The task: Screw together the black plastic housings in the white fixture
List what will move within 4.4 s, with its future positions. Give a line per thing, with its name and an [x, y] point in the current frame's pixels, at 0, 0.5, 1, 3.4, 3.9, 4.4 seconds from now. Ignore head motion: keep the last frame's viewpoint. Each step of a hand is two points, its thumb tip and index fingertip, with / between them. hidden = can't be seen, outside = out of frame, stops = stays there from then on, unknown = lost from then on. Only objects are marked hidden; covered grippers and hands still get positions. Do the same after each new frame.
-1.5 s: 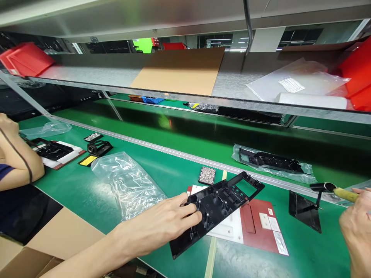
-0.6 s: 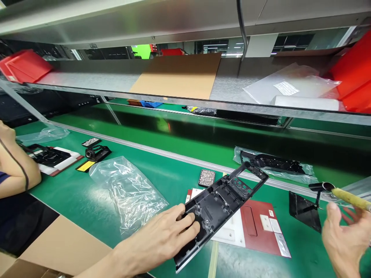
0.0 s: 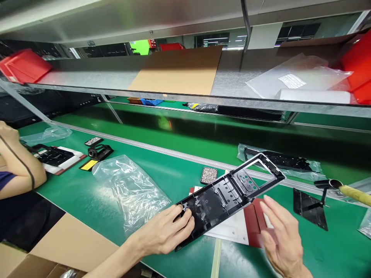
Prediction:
long black plastic housing: [227, 198] [230, 199] [232, 199] hidden hidden [150, 170]
clear plastic bag: [132, 189] [132, 189] [132, 189] hidden [189, 138] [191, 138]
right hand: [263, 227]/[263, 206] [249, 233]/[246, 211] [248, 236]/[245, 213] unknown

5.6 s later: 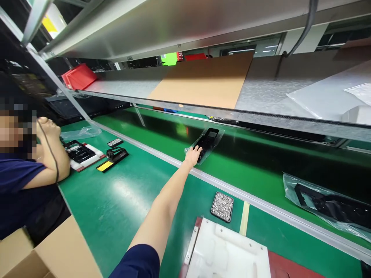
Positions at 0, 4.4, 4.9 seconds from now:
long black plastic housing: [205, 144] hidden [225, 154]
long black plastic housing: hidden outside [243, 252]

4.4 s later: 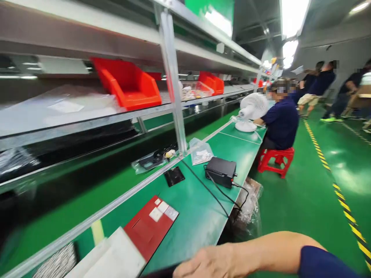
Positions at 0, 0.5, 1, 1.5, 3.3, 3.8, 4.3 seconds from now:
long black plastic housing: [159, 273] [150, 244] [144, 236] [122, 261] [161, 242] hidden hidden
right hand: [187, 268]/[183, 248] [200, 251]/[184, 257] [185, 253]/[168, 258] outside/[145, 274] [182, 264]/[170, 244] unknown

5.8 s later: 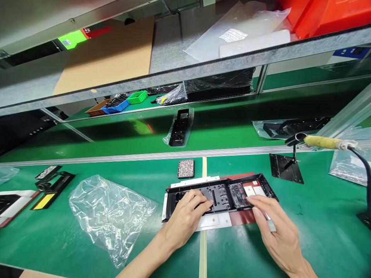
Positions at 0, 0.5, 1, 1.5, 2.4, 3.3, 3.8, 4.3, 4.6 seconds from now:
yellow-handled soldering iron: [322, 142] [319, 149] [315, 163] [227, 187] [223, 189] [223, 194] [225, 191] stops
left hand: [201, 207]/[213, 205] [199, 211]/[213, 205] [195, 205]/[203, 197] [185, 203]/[190, 196] [187, 203]/[192, 196] [194, 168]/[197, 170] [196, 164]/[197, 167] [197, 164]/[199, 166] [209, 169]/[212, 172]

